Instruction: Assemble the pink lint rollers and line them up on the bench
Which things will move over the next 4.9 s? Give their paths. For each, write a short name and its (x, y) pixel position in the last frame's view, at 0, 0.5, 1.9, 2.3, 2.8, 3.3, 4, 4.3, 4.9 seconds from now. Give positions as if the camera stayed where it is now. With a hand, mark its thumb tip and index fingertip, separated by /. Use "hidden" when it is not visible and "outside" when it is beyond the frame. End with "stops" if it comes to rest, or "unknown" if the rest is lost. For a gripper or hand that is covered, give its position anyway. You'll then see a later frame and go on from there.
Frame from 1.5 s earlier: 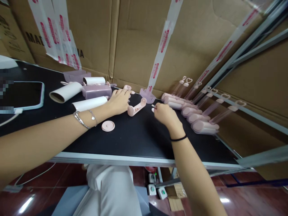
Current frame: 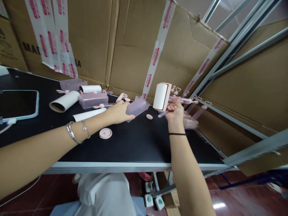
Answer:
clear-handled screwdriver: (163, 114) (156, 120) hidden hidden hidden hidden (163, 120) (164, 124) hidden
pink roller frame: (168, 97) (143, 109) (139, 113) (140, 116) (137, 115) (135, 123) stops
purple roller handle with heart loop: (182, 100) (158, 90) (149, 125) (151, 128) (150, 122) (143, 120) stops
white lint roll: (160, 97) (143, 116) (136, 113) (135, 115) (129, 116) (125, 107) (126, 113) (126, 112) (131, 97)
small pink end cap: hidden hidden hidden hidden (132, 110) (131, 99) (136, 105) (138, 107) hidden
left hand: (134, 117)/(129, 107) (141, 113)/(138, 103) (144, 122)/(141, 107) (140, 128)/(144, 114) (134, 122)/(137, 109) (137, 105)/(134, 96) (138, 112)/(135, 106) (138, 109)/(134, 101) (140, 105)/(137, 100)
right hand: (180, 93)/(172, 95) (150, 99)/(151, 95) (141, 120)/(136, 108) (142, 124)/(131, 114) (142, 119)/(139, 114) (144, 105)/(142, 109) (137, 112)/(138, 112) (145, 109)/(143, 109) (135, 97)/(135, 100)

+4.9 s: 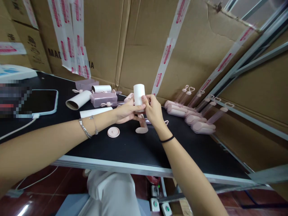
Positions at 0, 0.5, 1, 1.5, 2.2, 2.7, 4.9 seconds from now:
pink roller frame: (142, 124) (142, 124) (142, 124) (138, 122) (140, 105) (141, 107) (135, 112)
purple roller handle with heart loop: (149, 122) (149, 121) (148, 120) (148, 120) (149, 107) (150, 110) hidden
white lint roll: (140, 97) (131, 94) (128, 87) (131, 99) hidden hidden hidden
small pink end cap: hidden (134, 107) (128, 124) stops
left hand: (148, 105)/(145, 100) (139, 99)/(139, 98) (136, 95)/(133, 94) (133, 104)/(127, 91) (149, 110)/(146, 107) (148, 112)/(148, 104) unknown
right hand: (143, 97)/(143, 100) (141, 107)/(139, 108) (143, 108)/(143, 109) (149, 125)/(142, 121) (146, 110)/(143, 104) (147, 112)/(145, 107) (138, 116)/(139, 117)

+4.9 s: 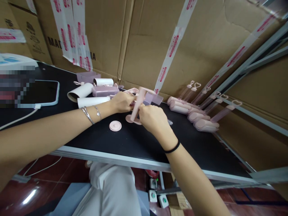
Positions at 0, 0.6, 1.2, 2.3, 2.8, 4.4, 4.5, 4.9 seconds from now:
clear-handled screwdriver: (170, 122) hidden hidden (181, 113) hidden (149, 116) (149, 116) (153, 115)
pink roller frame: (138, 105) (145, 114) (145, 114) (145, 114) hidden hidden hidden hidden
small pink end cap: (129, 119) (129, 119) (129, 119) (129, 119) (122, 113) hidden hidden (116, 116)
pink roller frame with purple handle: (207, 124) (207, 124) (205, 123) (190, 95) (192, 98) (157, 87) stops
translucent purple roller cover: (206, 127) (206, 127) (201, 125) (142, 85) (158, 121) (141, 106) stops
white lint roll: hidden hidden hidden (180, 94) (181, 101) (155, 96) stops
right hand: (140, 110)/(141, 111) (165, 111)/(162, 111) (211, 118)/(210, 116) (197, 92)/(197, 89) (194, 96)/(192, 91) (163, 88)/(163, 98) (163, 88)/(163, 98) (162, 89)/(163, 96)

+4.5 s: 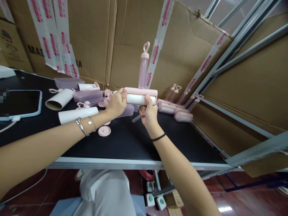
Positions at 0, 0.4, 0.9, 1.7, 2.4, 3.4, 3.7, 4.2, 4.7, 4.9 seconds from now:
clear-handled screwdriver: (136, 119) (140, 118) (146, 121) (143, 125) hidden hidden hidden hidden (151, 127) hidden
pink roller frame with purple handle: (141, 91) (141, 92) (147, 101) (157, 118) stops
white lint roll: (140, 100) (142, 101) (141, 111) (131, 113) (124, 116) (121, 99) (121, 95) (123, 94) (126, 96) (125, 93)
small pink end cap: hidden hidden hidden (137, 105) (134, 106) hidden hidden hidden hidden (134, 115)
right hand: (147, 93)/(148, 102) (146, 94)/(148, 100) (142, 102)/(143, 102) (131, 107)/(135, 105) (140, 109)/(136, 109) (125, 110)/(125, 111) (128, 109)/(128, 106) (130, 110)/(130, 107) (128, 116)/(127, 115) (135, 107)/(136, 110)

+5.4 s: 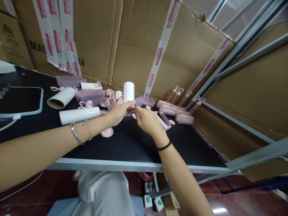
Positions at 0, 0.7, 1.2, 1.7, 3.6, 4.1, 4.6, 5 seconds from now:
pink roller frame with purple handle: (163, 121) (159, 113) (157, 110) (168, 96) (144, 116) stops
white lint roll: (129, 94) (133, 97) (136, 100) (138, 117) (135, 116) (135, 114) (138, 112) (140, 111)
small pink end cap: (130, 108) (123, 121) (123, 121) (123, 121) (123, 121) (123, 121) hidden hidden
pink roller frame with purple handle: (185, 118) (185, 118) (185, 118) (185, 118) (185, 118) (182, 116) (170, 110) (146, 95)
translucent purple roller cover: (184, 121) (184, 121) (184, 121) (184, 121) (184, 121) (180, 119) (166, 112) (139, 99)
left hand: (137, 102)/(133, 98) (138, 109)/(131, 95) (140, 111)/(134, 100) (135, 124)/(135, 117) (144, 144)/(152, 140) (142, 139)/(145, 135) (137, 118)/(146, 116) (141, 104)/(143, 101)
right hand: (136, 111)/(135, 113) (152, 110)/(152, 111) (159, 115)/(160, 116) (168, 97)/(169, 103) (175, 121)/(177, 119) (187, 112)/(185, 106) unknown

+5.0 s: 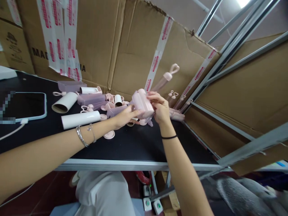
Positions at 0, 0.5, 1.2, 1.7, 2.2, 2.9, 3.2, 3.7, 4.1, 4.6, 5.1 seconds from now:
clear-handled screwdriver: hidden (145, 125) (165, 122) (162, 123) (160, 126) (137, 135) (132, 130) (134, 123) (137, 126) (147, 129) hidden
pink roller frame with purple handle: (147, 102) (152, 103) (182, 109) (179, 108) (164, 107) (139, 99) (145, 100) (149, 98) (137, 101) (127, 105) hidden
translucent purple roller cover: (141, 104) (144, 102) (158, 117) (160, 118) stops
white lint roll: (141, 104) (143, 101) (176, 105) (173, 105) (155, 108) (137, 105) (143, 106) (147, 104) (146, 107) (148, 105) (134, 99)
left hand: (141, 109)/(143, 105) (142, 112)/(136, 94) (152, 120)/(152, 110) (131, 141)/(139, 135) (138, 116)/(138, 110) unknown
right hand: (154, 106)/(148, 99) (155, 106)/(154, 98) (185, 111)/(184, 108) (180, 109)/(181, 108) (165, 103)/(163, 101) (142, 100)/(141, 106) (147, 99)/(144, 109) (148, 99)/(147, 105) (146, 101)/(144, 104) (149, 99)/(147, 104) (144, 103)/(143, 110)

